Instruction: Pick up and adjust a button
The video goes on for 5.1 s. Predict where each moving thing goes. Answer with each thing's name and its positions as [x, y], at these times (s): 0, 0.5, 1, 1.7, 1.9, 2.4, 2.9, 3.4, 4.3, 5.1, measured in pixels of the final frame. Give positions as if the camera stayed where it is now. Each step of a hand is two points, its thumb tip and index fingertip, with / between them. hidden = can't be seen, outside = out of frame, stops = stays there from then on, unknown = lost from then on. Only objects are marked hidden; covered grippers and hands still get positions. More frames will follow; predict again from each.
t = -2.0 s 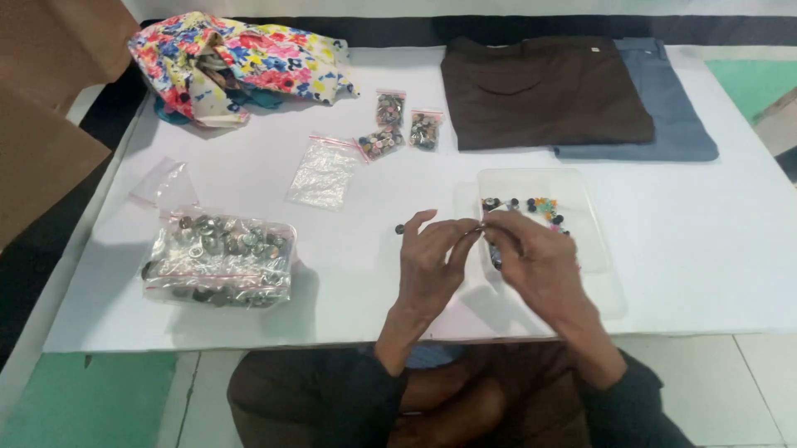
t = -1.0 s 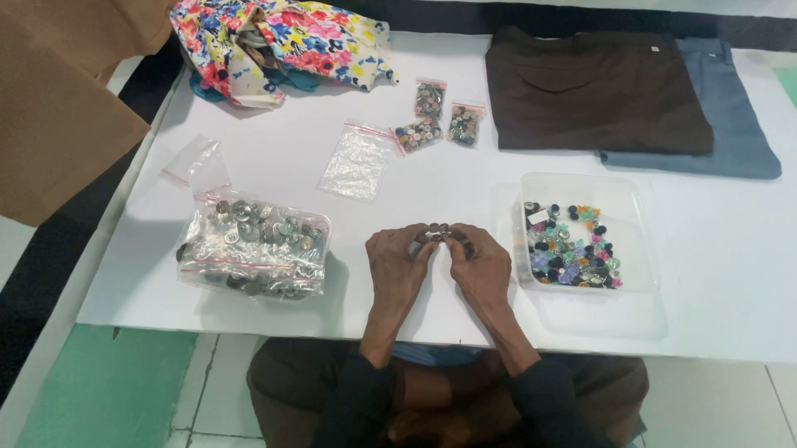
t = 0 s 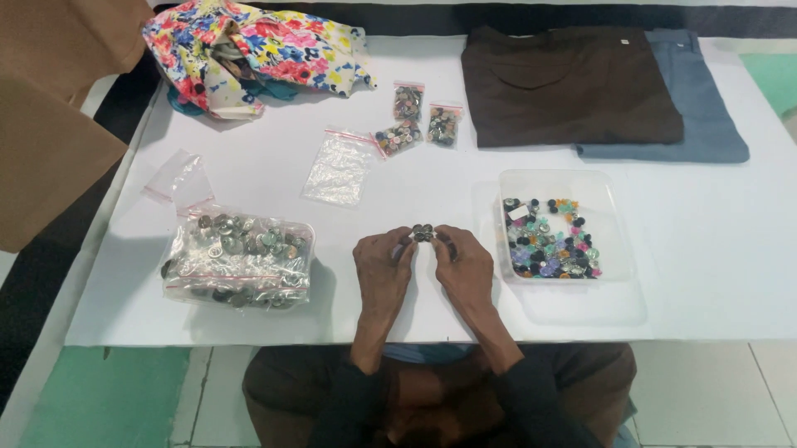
left hand: [413, 243]/[410, 232] [477, 256]/[482, 243] [520, 241]/[543, 229] [524, 219]/[544, 199] [523, 220]/[544, 200] [526, 221]/[545, 203] [550, 234]/[555, 180] [537, 214]/[563, 190] [535, 216]/[556, 189] [547, 217]/[555, 210]
right hand: [435, 238]/[438, 228] [505, 254]/[504, 241] [555, 240]/[539, 225] [562, 209]/[550, 202] [566, 197]/[551, 192] [568, 209]/[561, 203] [537, 239]/[539, 218] [590, 255]/[566, 258] [572, 207]/[566, 202] [582, 219]/[569, 208]

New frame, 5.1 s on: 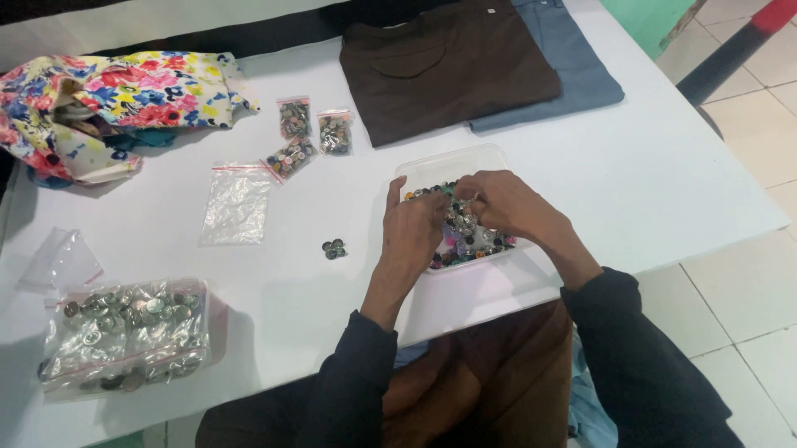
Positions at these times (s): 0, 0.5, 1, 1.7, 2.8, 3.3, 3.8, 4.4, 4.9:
dark glossy button: hidden hidden [443, 189] [334, 263] [334, 262] [343, 252] stops
dark glossy button: hidden [457, 199] [446, 190] [341, 259] [345, 259] [353, 250] stops
left hand: [441, 214]/[447, 205] [443, 210]/[447, 203] [433, 208]/[435, 204] [317, 275]/[317, 268] [322, 266]/[316, 262] [328, 284]/[314, 263] [450, 219]/[458, 203] [461, 208]/[468, 191] [460, 201]/[466, 196]
right hand: [471, 208]/[458, 199] [462, 202]/[457, 203] [452, 201]/[438, 193] [335, 266]/[334, 260] [335, 263]/[339, 249] [355, 271]/[355, 254] [478, 223]/[475, 218] [478, 197]/[460, 193] [475, 207]/[469, 200]

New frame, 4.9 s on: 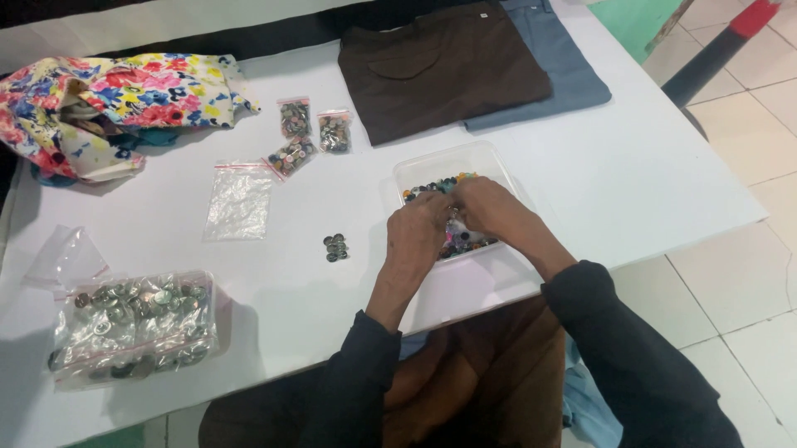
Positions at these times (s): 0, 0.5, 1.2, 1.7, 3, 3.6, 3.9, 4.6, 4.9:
dark shiny button: hidden [444, 192] [320, 276] [321, 274] [304, 302] stops
dark shiny button: hidden [454, 191] [346, 263] [341, 264] [333, 284] hidden hidden hidden hidden
left hand: [445, 209]/[450, 204] [441, 203]/[450, 195] [321, 283]/[318, 278] [323, 279]/[316, 268] [306, 316]/[286, 293] [218, 409]/[217, 411] outside [101, 363]/[71, 333] [107, 369]/[110, 335]
right hand: [460, 214]/[455, 207] [456, 194]/[447, 189] [344, 265]/[343, 260] [337, 268]/[338, 257] [327, 290]/[331, 279] [224, 318]/[209, 309] [173, 303]/[165, 289] [200, 282]/[144, 292] [210, 277]/[163, 285]

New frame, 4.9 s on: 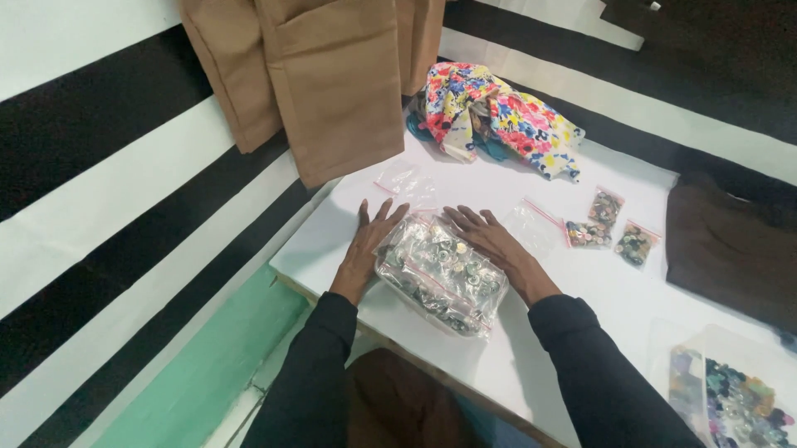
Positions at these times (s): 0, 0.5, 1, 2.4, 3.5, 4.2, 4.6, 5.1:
small clear zip bag: [425, 197] [425, 197] [437, 207] [467, 212] [640, 287] [687, 309] [656, 307] [660, 344]
left hand: [395, 247]/[411, 228] [405, 247]/[418, 233] [404, 245]/[414, 215] [405, 246]/[421, 216] [519, 373]/[520, 362] [616, 303]/[618, 301] [596, 317]/[599, 308] [600, 336]/[617, 318]
right hand: [473, 243]/[445, 224] [458, 247]/[447, 232] [452, 244]/[449, 216] [463, 225]/[469, 225] [602, 301]/[602, 304] [612, 314]/[608, 311] [611, 321]/[626, 316] [625, 366]/[614, 353]

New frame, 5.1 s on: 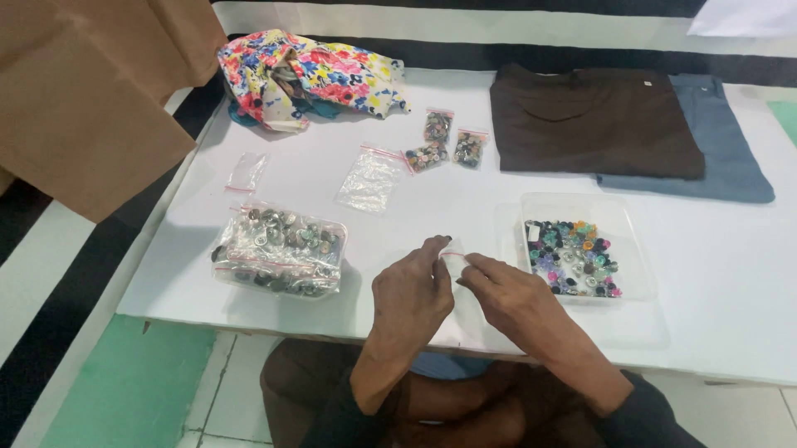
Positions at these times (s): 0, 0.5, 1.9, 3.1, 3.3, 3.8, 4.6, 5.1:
small clear zip bag: [452, 259] [469, 264] [424, 274] [415, 270] [411, 268] [414, 267] [415, 277] [403, 269]
left hand: [437, 265]/[446, 242] [451, 279]/[461, 279] [415, 273]/[419, 256] [416, 266]/[411, 249] [406, 265]/[403, 245] [410, 267]/[410, 248] [413, 271]/[407, 257] [397, 270]/[391, 258]
right hand: [473, 280]/[462, 273] [484, 275]/[474, 270] [482, 255]/[469, 247] [427, 244]/[411, 234] [461, 237]/[447, 227] [459, 253]/[449, 247] [421, 253]/[411, 241] [446, 262]/[440, 253]

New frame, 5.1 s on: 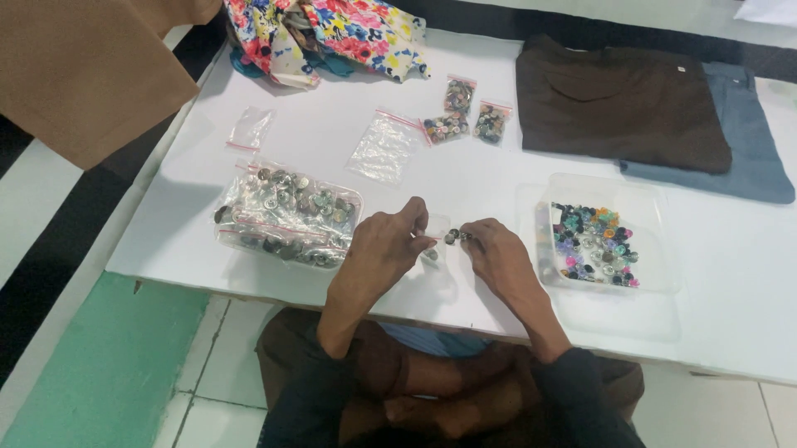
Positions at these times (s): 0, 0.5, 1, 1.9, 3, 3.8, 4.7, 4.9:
small clear zip bag: [432, 244] [437, 245] [438, 248] [431, 249] [447, 253] [442, 252] [332, 207] [311, 212]
left hand: [425, 245]/[421, 232] [429, 250]/[426, 235] [430, 248]/[427, 232] [425, 243]/[420, 231] [441, 246]/[432, 238] [445, 235]/[435, 234] [311, 242]/[270, 233] [297, 246]/[250, 239]
right hand: [469, 240]/[462, 230] [482, 239]/[473, 229] [479, 224]/[474, 216] [457, 242]/[446, 235] [455, 242]/[454, 202] [456, 227]/[446, 228] [349, 199]/[354, 175] [321, 202]/[314, 181]

